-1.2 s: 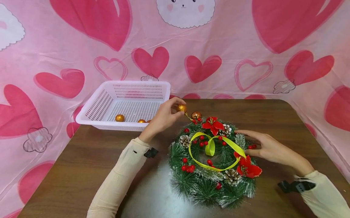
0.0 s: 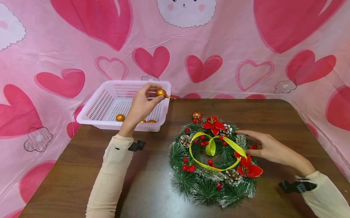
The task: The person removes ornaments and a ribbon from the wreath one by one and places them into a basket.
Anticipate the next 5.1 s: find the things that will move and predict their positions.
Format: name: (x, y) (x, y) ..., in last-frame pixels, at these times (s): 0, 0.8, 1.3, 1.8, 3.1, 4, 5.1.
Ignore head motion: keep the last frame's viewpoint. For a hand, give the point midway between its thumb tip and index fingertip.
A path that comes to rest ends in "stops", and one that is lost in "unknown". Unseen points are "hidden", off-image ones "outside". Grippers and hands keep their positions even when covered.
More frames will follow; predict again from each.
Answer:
small gold ball ornament: (161, 94) (148, 90) (145, 91) (144, 94) (149, 102) hidden (137, 113)
left hand: (162, 92) (148, 88) (145, 89) (143, 92) (147, 99) (164, 97) (194, 106)

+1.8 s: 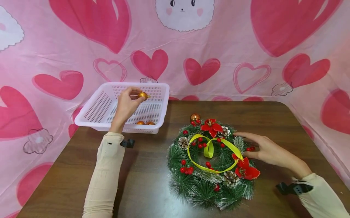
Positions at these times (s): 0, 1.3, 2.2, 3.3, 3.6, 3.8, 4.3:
small gold ball ornament: (143, 96) (148, 104) hidden (135, 115) stops
left hand: (142, 94) (146, 101) (162, 99) (192, 109) (194, 111) (195, 113) (196, 116)

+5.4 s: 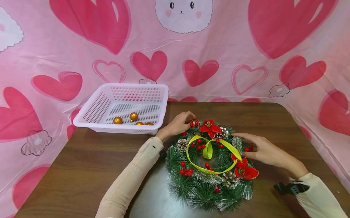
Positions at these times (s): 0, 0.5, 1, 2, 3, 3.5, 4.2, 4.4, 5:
shiny copper ball ornament: (194, 122) (194, 118) (191, 113) (185, 113) (185, 110) (183, 107) (173, 101) (170, 100) (163, 98)
left hand: (194, 122) (195, 119) (194, 112) (189, 113) (189, 110) (186, 107) (175, 99) (172, 98) (165, 96)

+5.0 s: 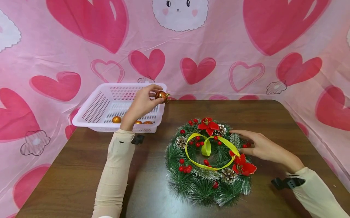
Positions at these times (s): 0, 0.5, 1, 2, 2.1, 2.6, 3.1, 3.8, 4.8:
shiny copper ball ornament: (161, 97) (156, 96) (157, 96) (148, 107) (148, 107) (148, 109) (148, 106) stops
left hand: (163, 95) (158, 95) (156, 95) (148, 105) (147, 106) (148, 107) (147, 107) (160, 111) (190, 149)
right hand: (235, 143) (236, 142) (236, 142) (235, 142) (235, 142) (235, 142) (235, 142) (235, 141) (223, 160)

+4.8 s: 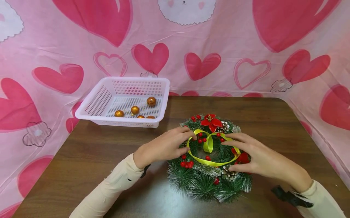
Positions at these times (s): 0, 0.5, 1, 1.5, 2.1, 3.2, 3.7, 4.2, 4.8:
yellow ribbon: (210, 143) (209, 143) (210, 143) (210, 143) (211, 136) (208, 140) (209, 141) (207, 136) (201, 130)
left hand: (193, 146) (195, 148) (197, 149) (192, 141) (178, 129) (181, 133) (179, 134) (174, 141) (177, 124)
right hand: (226, 158) (232, 156) (233, 149) (237, 146) (253, 136) (232, 142) (230, 149) (239, 138) (229, 126)

